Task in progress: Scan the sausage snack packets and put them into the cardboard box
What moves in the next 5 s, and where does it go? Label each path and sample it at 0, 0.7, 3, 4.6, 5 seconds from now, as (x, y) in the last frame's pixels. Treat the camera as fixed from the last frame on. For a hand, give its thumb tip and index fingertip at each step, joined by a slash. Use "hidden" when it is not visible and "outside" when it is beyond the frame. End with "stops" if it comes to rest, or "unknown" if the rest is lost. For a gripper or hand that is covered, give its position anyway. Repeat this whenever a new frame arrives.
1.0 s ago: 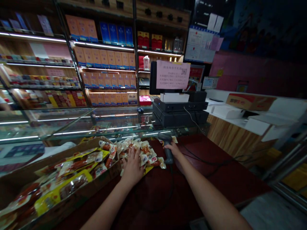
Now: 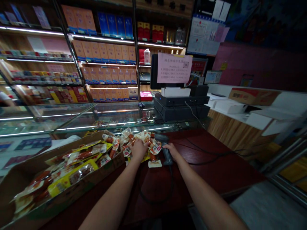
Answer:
dark gray handheld barcode scanner: (166, 150) (160, 150) (123, 161) (158, 161) (156, 164)
left hand: (147, 142)/(144, 144) (148, 148)/(149, 144) (67, 151)/(44, 147) (131, 145)/(139, 147) (133, 145)/(134, 151)
right hand: (163, 146)/(164, 148) (157, 148)/(154, 147) (117, 165)/(115, 159) (156, 163)/(153, 162) (153, 166)/(150, 164)

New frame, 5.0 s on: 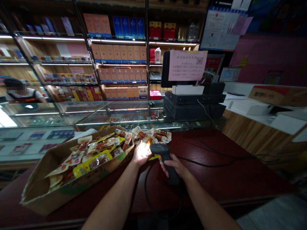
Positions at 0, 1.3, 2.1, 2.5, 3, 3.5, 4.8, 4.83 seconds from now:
dark gray handheld barcode scanner: (166, 160) (140, 150) (173, 151) (174, 153) (174, 152) (156, 146) (175, 152) (175, 152)
sausage snack packet: hidden hidden (149, 141) (150, 140) (150, 141) (125, 135) (72, 166) (72, 166)
left hand: (143, 140)/(145, 146) (102, 135)/(98, 129) (151, 148)/(148, 146) (149, 145)/(148, 141) (149, 145)/(148, 141) (123, 140)/(121, 137) (153, 156)/(147, 152) (153, 156)/(147, 154)
right hand: (164, 162)/(160, 159) (137, 152)/(136, 150) (169, 152)/(169, 152) (171, 153)/(171, 153) (171, 153)/(170, 153) (152, 146)/(151, 146) (171, 152)/(170, 152) (171, 152)/(170, 152)

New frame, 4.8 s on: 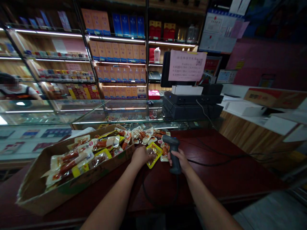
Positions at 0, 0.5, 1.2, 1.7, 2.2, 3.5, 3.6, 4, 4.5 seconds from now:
dark gray handheld barcode scanner: (174, 151) (168, 158) (168, 158) (161, 150) (131, 149) (173, 152) (173, 153) (169, 157) (175, 150)
yellow-edged snack packet: (153, 155) (145, 137) (145, 138) (137, 132) (74, 146) (69, 151) stops
left hand: (152, 155)/(146, 153) (147, 144)/(144, 137) (147, 144)/(144, 137) (136, 139)/(131, 130) (78, 144)/(61, 138) (146, 140)/(145, 141) (146, 141)/(145, 142) (148, 146)/(147, 144) (149, 144)/(149, 145)
right hand: (171, 151)/(170, 151) (166, 159)/(162, 156) (166, 158)/(163, 156) (158, 150)/(155, 148) (125, 150)/(124, 149) (171, 152)/(166, 149) (171, 153)/(166, 150) (167, 157)/(162, 154) (172, 151)/(169, 148)

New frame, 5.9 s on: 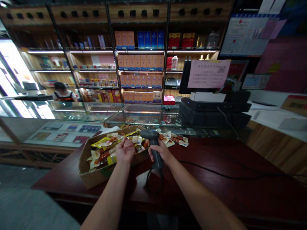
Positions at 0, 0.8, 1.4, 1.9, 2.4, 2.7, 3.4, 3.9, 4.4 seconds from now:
dark gray handheld barcode scanner: (154, 146) (190, 148) (190, 149) (193, 149) (192, 148) (192, 149) (171, 144) (171, 146) (191, 147)
sausage snack packet: hidden hidden (163, 139) (167, 137) (170, 139) (169, 138) (127, 130) hidden hidden
left hand: (125, 141)/(123, 139) (168, 138)/(162, 133) (167, 144)/(162, 141) (166, 143)/(165, 141) (169, 144)/(167, 142) (168, 144)/(167, 142) (131, 137)/(126, 132) (143, 138)/(140, 131) unknown
right hand: (150, 146)/(149, 147) (188, 148)/(185, 146) (187, 148)/(184, 146) (189, 148)/(186, 146) (189, 147)/(188, 147) (189, 147)/(187, 146) (167, 144)/(166, 147) (167, 146)/(166, 146) (188, 146)/(185, 144)

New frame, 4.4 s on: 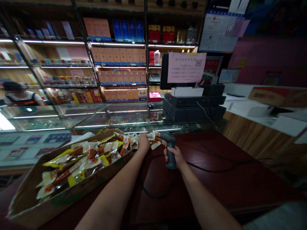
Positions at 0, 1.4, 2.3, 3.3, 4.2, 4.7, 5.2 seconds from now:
dark gray handheld barcode scanner: (170, 148) (168, 150) (166, 150) (151, 150) (167, 150) stops
sausage snack packet: hidden (145, 145) (145, 142) (76, 171) stops
sausage snack packet: hidden hidden hidden (136, 158) (145, 144) stops
right hand: (167, 148)/(165, 146) (165, 150)/(163, 148) (162, 150)/(161, 150) (146, 150)/(145, 148) (163, 150)/(161, 148) stops

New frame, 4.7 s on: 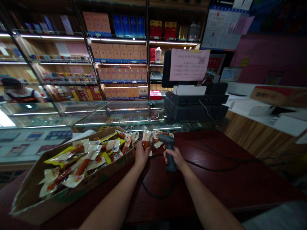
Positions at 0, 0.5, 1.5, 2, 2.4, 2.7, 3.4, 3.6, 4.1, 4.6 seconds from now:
dark gray handheld barcode scanner: (169, 149) (170, 149) (147, 149) (170, 147) (171, 145) (172, 145) (170, 147) (169, 147) (169, 148) (167, 148)
sausage snack packet: (146, 142) (147, 142) (119, 149) (100, 154) stops
sausage snack packet: hidden hidden hidden hidden (140, 138) (150, 140) (147, 140) (145, 140) (147, 140) (142, 135)
left hand: (148, 147)/(145, 142) (149, 148)/(146, 143) (112, 141)/(109, 137) (144, 141)/(138, 133) (143, 145)/(147, 140) (150, 151)/(153, 145) (150, 144)/(145, 140) (148, 146)/(145, 140) (149, 146)/(146, 140) (145, 142)/(142, 136)
right hand: (166, 149)/(164, 147) (166, 149)/(164, 148) (142, 150)/(141, 149) (167, 146)/(166, 147) (168, 145)/(167, 146) (168, 145)/(168, 149) (167, 147)/(166, 148) (166, 147)/(165, 148) (165, 148)/(165, 151) (163, 147)/(162, 147)

